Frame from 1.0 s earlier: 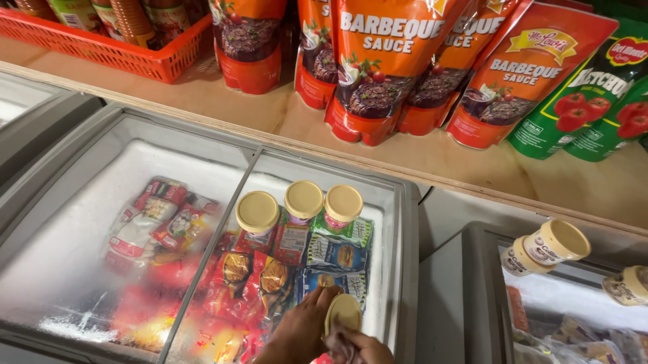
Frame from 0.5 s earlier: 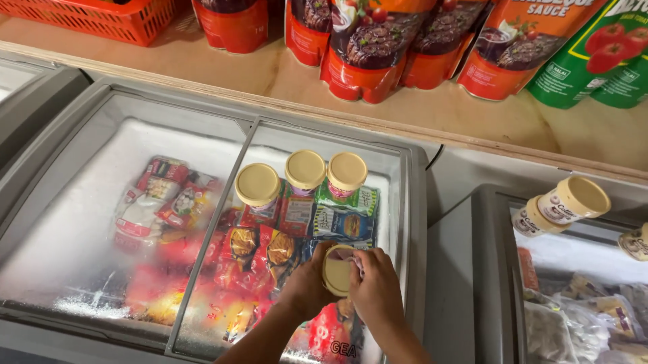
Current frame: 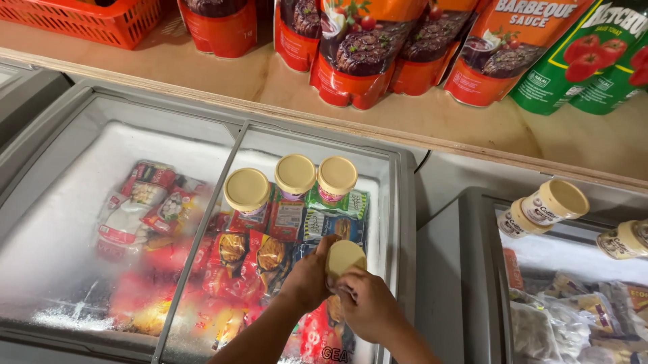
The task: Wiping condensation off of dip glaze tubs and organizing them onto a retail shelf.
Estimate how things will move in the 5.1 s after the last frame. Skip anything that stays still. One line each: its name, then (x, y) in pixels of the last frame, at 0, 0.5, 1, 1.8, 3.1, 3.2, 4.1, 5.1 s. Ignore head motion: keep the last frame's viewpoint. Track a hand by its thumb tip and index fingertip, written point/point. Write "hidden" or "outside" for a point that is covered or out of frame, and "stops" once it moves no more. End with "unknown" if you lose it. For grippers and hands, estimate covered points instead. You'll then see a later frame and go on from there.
purple Collins dip glaze tub with cream lid: (344, 263) (329, 273) (332, 275) (337, 269) (362, 221) (379, 194) hidden outside
small pale purple wiping cloth: (343, 290) (324, 264) (335, 253) (372, 243) (381, 269) (391, 254) hidden outside
left hand: (343, 286)/(329, 235) (339, 289)/(328, 245) (334, 294)/(324, 247) (347, 281)/(338, 254) (376, 233)/(373, 205) (406, 220)/(373, 159) unknown
right hand: (341, 289)/(336, 285) (338, 272)/(330, 256) (342, 265)/(340, 252) (370, 252)/(361, 240) (394, 240)/(385, 228) (411, 224)/(402, 207) unknown

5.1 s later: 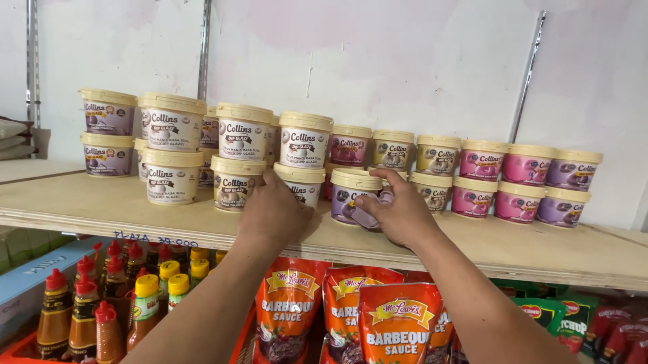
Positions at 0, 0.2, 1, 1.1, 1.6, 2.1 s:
left hand: (310, 214)/(265, 176) (307, 214)/(264, 180) (304, 213)/(264, 182) (303, 213)/(263, 182) (304, 213)/(265, 184) (309, 207)/(267, 191)
right hand: (358, 203)/(372, 173) (355, 203)/(370, 173) (356, 197)/(370, 175) (357, 196)/(370, 176) (359, 197)/(370, 176) (377, 195)/(397, 166)

